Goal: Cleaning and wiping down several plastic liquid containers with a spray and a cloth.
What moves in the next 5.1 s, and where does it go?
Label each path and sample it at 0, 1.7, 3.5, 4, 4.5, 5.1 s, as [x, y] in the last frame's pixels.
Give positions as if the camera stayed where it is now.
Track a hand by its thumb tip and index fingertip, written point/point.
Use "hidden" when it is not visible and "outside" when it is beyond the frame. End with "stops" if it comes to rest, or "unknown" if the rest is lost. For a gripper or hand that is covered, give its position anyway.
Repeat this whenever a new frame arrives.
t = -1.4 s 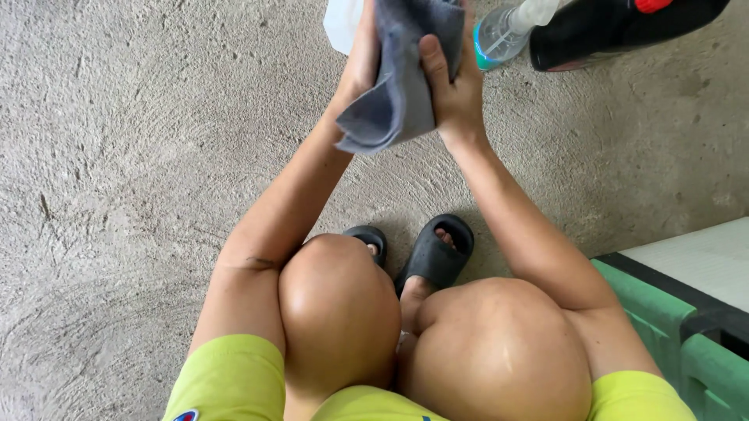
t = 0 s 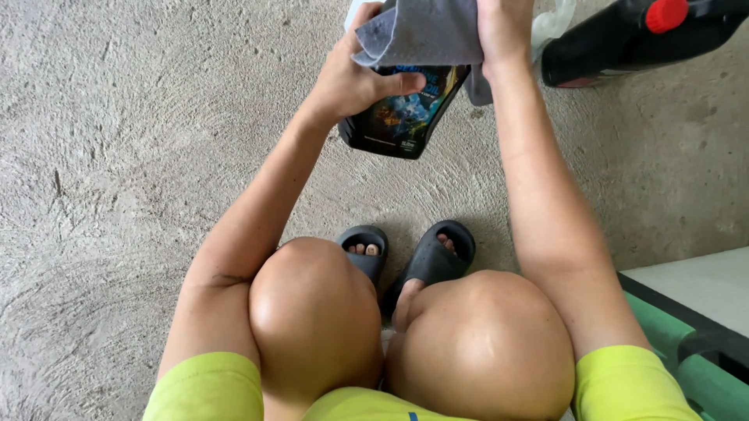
gray-blue cloth: [427, 32] [466, 68] [468, 56] [473, 43] [523, 83] [449, 49]
small black bottle with black cap: [404, 94] [418, 54] [414, 57] [424, 96] [451, 61] [428, 83]
left hand: [423, 91]/[400, 5] outside/[382, 16] [429, 73]/outside [426, 43]/[450, 70] [443, 23]/[417, 4] [413, 17]/outside
right hand: outside [506, 57]/[472, 56] outside outside [494, 12]/[466, 14] outside

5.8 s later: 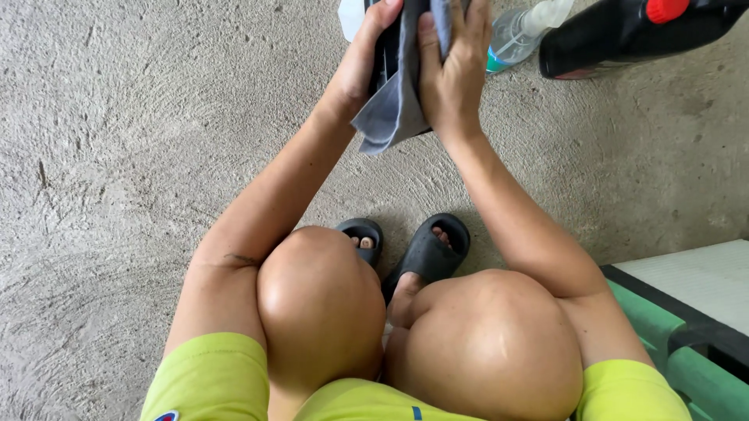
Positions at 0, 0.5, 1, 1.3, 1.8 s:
gray-blue cloth: [400, 88] [438, 88] [516, 120] [613, 144] [549, 178]
small black bottle with black cap: [390, 49] [401, 70] [491, 101] [567, 120] [594, 124]
left hand: [390, 2]/[430, 10] [406, 30]/[426, 20] [503, 115]/[495, 47] [543, 151]/[568, 89] [579, 140]/[601, 95]
right hand: [429, 20]/outside [467, 47]/[469, 15] [560, 95]/[525, 85] [625, 139]/[610, 120] [590, 191]/[563, 182]

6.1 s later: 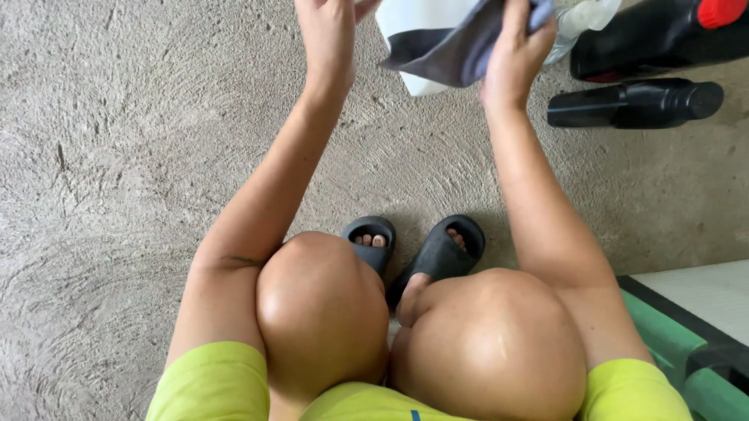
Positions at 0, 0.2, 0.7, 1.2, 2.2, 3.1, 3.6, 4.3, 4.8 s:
gray-blue cloth: [459, 49] [453, 48] [447, 42] [425, 59] [455, 52] [407, 73] [384, 73] [459, 57] [418, 49]
white jug with red cap: [415, 26] [406, 28] [392, 17] [390, 30] [406, 30] [393, 29] [346, 15] [420, 69] [402, 19]
left hand: outside [384, 6]/outside outside [398, 38]/outside [383, 8]/outside outside outside [442, 80]/outside [423, 48]/[395, 14]
right hand: outside/[507, 5] outside [493, 4]/outside outside outside [451, 32]/outside [418, 18]/outside outside [476, 2]/outside

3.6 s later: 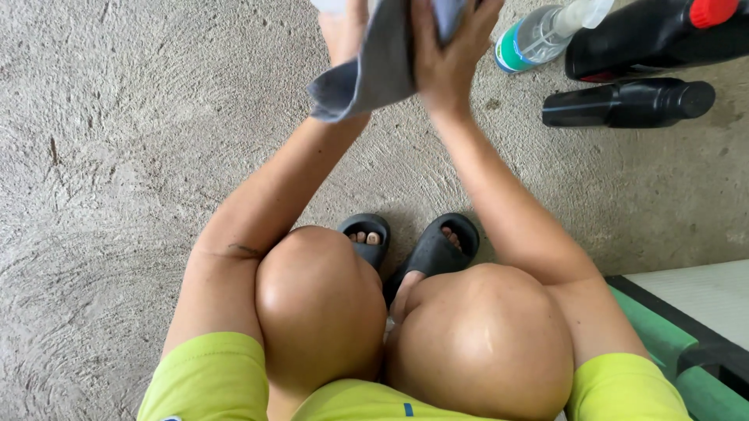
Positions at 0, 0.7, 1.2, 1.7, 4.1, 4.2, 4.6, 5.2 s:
gray-blue cloth: [377, 64] [452, 50] [411, 41] [405, 49] [423, 81] [425, 86] [474, 71] [462, 72]
white jug with red cap: [339, 6] [413, 61] [396, 10] [396, 11] hidden hidden [433, 18] [427, 14]
left hand: outside [435, 72]/outside [417, 41]/[389, 5] [422, 32]/outside unknown
right hand: [411, 9]/outside outside outside outside [451, 55]/[442, 51] [462, 60]/[458, 58] [497, 75]/[514, 60] [488, 74]/[510, 57]

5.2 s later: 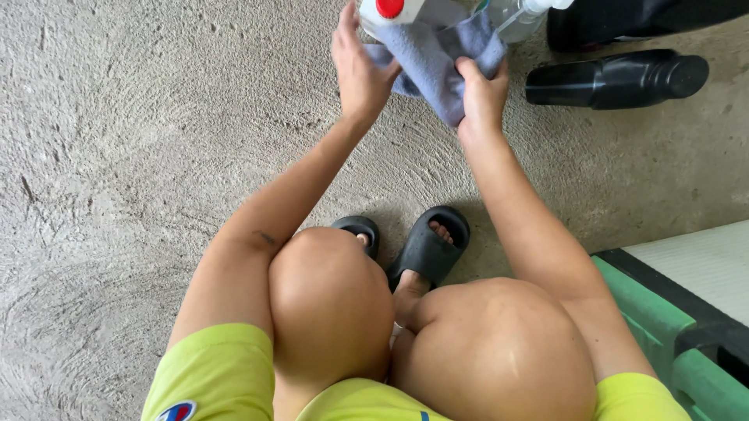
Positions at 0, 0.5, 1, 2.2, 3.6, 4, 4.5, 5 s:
gray-blue cloth: [435, 61] [452, 51] [446, 68] [505, 110] stops
large black jug with red cap: [632, 20] [632, 20] [632, 20] [632, 20] [671, 4] outside outside outside
left hand: [406, 53]/[352, 8] [481, 69]/[457, 15] [457, 128]/[446, 51] unknown
right hand: [462, 62]/[486, 38] [508, 2]/[458, 6] [487, 108]/[483, 108] unknown

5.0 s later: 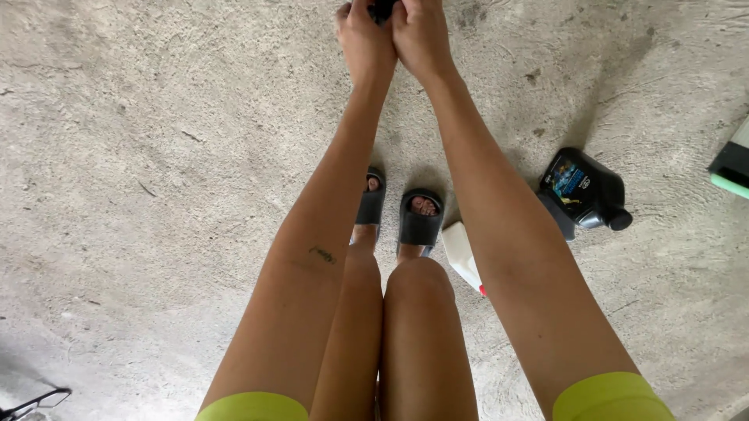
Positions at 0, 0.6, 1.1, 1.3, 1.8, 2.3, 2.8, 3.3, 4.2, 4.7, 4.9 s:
small black bottle with black cap: [583, 189] [583, 189] [583, 189] [583, 189] [578, 200] [534, 118] [443, 8] outside outside hidden hidden
large black jug with red cap: [383, 8] outside outside outside outside outside outside outside outside hidden hidden
left hand: [392, 12]/outside [422, 48]/[392, 32] [572, 197]/[569, 190] [574, 217]/[603, 196] [559, 203]/[597, 196] [507, 133]/[523, 110] outside outside [383, 3]/outside [492, 207]/[492, 202] [503, 257]/[505, 248]
right hand: [401, 4]/outside [430, 47]/[434, 20] [581, 203]/[586, 192] [583, 230]/[605, 222] [552, 195]/[588, 199] [515, 127]/[551, 132] [427, 22]/[467, 20] outside [433, 10]/outside [574, 232]/[565, 221] [562, 288]/[555, 278]

